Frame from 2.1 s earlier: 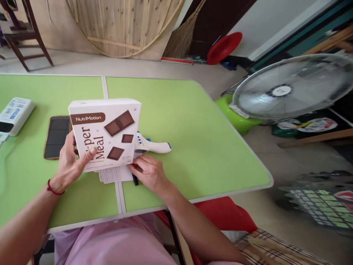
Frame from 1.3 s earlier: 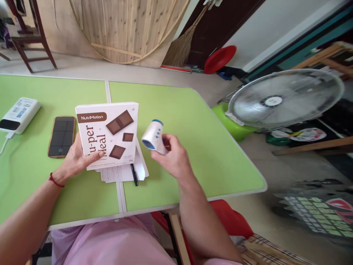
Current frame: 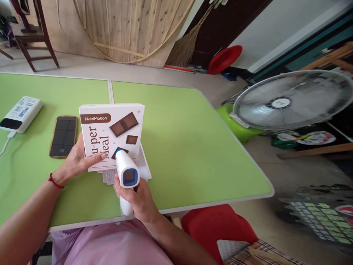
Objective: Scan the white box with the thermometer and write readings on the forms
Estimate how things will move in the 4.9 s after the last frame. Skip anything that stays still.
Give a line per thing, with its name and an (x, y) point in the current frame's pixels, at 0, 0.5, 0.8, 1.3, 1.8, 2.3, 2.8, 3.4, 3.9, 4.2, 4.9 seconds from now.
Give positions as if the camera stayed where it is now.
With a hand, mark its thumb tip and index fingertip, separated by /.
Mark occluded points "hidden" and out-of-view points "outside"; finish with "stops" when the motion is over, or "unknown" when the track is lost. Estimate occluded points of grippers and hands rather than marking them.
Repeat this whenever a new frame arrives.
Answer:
white Super Meal box: (111, 137) (112, 137) (111, 137) (111, 137) (113, 138) (111, 133) (106, 122) (107, 119) stops
white and blue infrared thermometer: (126, 175) (126, 175) (126, 175) (146, 182) (155, 162) (147, 148) (150, 146) stops
black pen: (136, 175) (136, 175) (136, 175) (136, 175) (136, 175) (136, 175) (136, 166) (146, 174) (154, 176) (153, 177) (151, 177)
left hand: (106, 154)/(98, 132) (105, 155)/(100, 138) (106, 155)/(100, 142) (105, 157)/(99, 138) (106, 157)/(98, 136) (101, 153)/(93, 128) (91, 142)/(79, 126) (116, 177)/(118, 166) (116, 179)/(121, 166) stops
right hand: (115, 187)/(116, 187) (114, 188)/(116, 187) (113, 188)/(115, 185) (149, 199)/(138, 183) (162, 169)/(151, 158) (150, 153)/(142, 142) (134, 162)/(134, 164) (136, 180)/(138, 165) (132, 170)/(132, 167) (133, 169)/(132, 170) (132, 169)/(132, 170)

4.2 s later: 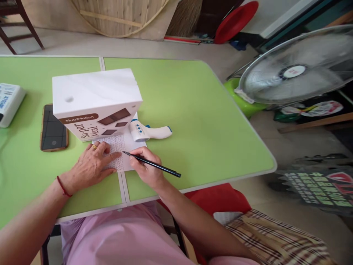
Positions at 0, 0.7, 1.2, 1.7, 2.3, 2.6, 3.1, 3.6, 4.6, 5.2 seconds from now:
black pen: (152, 164) (151, 164) (152, 163) (152, 163) (153, 163) (156, 162) (154, 162) (155, 161) (152, 167) (80, 179)
right hand: (131, 157)/(131, 158) (131, 157)/(130, 158) (132, 155)/(131, 157) (133, 156)/(132, 157) (133, 155)/(132, 158) (135, 155)/(135, 156) (134, 155)/(133, 157) (133, 154)/(134, 156) (134, 155)/(130, 155) (117, 173)/(123, 168)

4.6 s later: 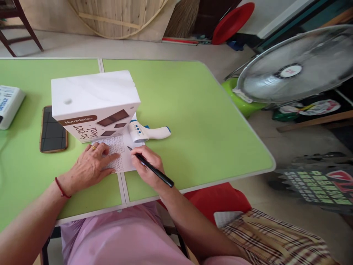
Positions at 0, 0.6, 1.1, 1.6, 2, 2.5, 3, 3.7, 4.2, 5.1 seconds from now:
white Super Meal box: (95, 105) (96, 108) (97, 110) (99, 116) (100, 116) (99, 116) stops
white and blue infrared thermometer: (148, 132) (148, 132) (142, 133) (150, 127) (122, 152) (122, 151) (121, 153) (121, 153) (120, 153) (125, 152)
black pen: (151, 167) (79, 181) stops
right hand: (134, 155)/(129, 155) (117, 173)/(122, 169) (144, 145)/(139, 133) (146, 141)/(149, 128) (118, 166)/(119, 166) (117, 164)/(119, 165) (116, 165)/(118, 167) (116, 165)/(118, 168) (115, 167)/(117, 166) (122, 168)/(120, 161)

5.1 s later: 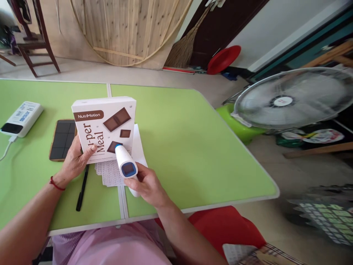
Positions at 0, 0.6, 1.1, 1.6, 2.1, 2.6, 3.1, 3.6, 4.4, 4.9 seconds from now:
white Super Meal box: (105, 130) (107, 131) (115, 130) (111, 130) stops
white and blue infrared thermometer: (127, 165) (146, 153) (153, 152) stops
black pen: (83, 188) (83, 188) (83, 188) (76, 209) (169, 170) (155, 168) stops
left hand: (96, 145)/(96, 133) (99, 148)/(94, 136) (99, 152)/(92, 128) (61, 141)/(62, 135) (115, 176)/(119, 172) (118, 178)/(122, 176) stops
right hand: (124, 180)/(123, 174) (151, 160)/(145, 149) (136, 172)/(128, 170) (88, 184)/(91, 190) (144, 164)/(141, 161) (132, 166)/(135, 167) (133, 165)/(132, 167) stops

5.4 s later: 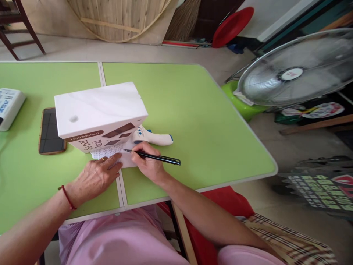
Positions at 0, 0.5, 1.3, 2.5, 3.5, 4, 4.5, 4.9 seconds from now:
white Super Meal box: (100, 116) (100, 116) (100, 116) (87, 141) (97, 130) (99, 133) stops
white and blue infrared thermometer: (151, 137) (151, 137) (151, 137) (151, 137) (141, 144) (165, 132) (117, 172) (118, 173)
black pen: (153, 156) (152, 157) (154, 157) (130, 180) (131, 174) stops
left hand: (117, 170)/(120, 165) (117, 170)/(119, 166) (117, 172)/(120, 166) (91, 187)/(85, 160) (91, 149)/(84, 128) (98, 156)/(87, 136) (99, 155)/(91, 139) (98, 156)/(90, 139)
right hand: (133, 152)/(135, 155) (132, 154)/(134, 156) (133, 153)/(133, 154) (129, 182)/(126, 178) (150, 151)/(142, 136) (149, 145)/(149, 139) (113, 182)/(113, 176) (111, 183)/(114, 183)

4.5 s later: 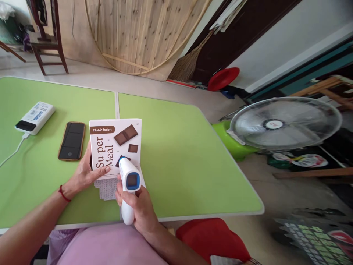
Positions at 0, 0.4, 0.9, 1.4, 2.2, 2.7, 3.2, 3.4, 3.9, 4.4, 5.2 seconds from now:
white Super Meal box: (115, 148) (115, 148) (114, 148) (114, 150) (111, 139) (109, 132) (115, 130) stops
white and blue infrared thermometer: (130, 183) (131, 183) (130, 183) (165, 163) (141, 157) (143, 159) (152, 161) stops
black pen: (141, 186) (141, 186) (141, 186) (141, 186) (141, 186) (141, 186) (134, 187) (174, 196) (153, 199) (147, 197) (148, 196)
right hand: (122, 192)/(120, 188) (120, 192)/(121, 194) (118, 195)/(119, 195) (154, 177)/(153, 166) (148, 163)/(141, 151) (149, 167)/(142, 157) (134, 175)/(129, 178) (145, 181)/(145, 180) (132, 187)/(133, 189) stops

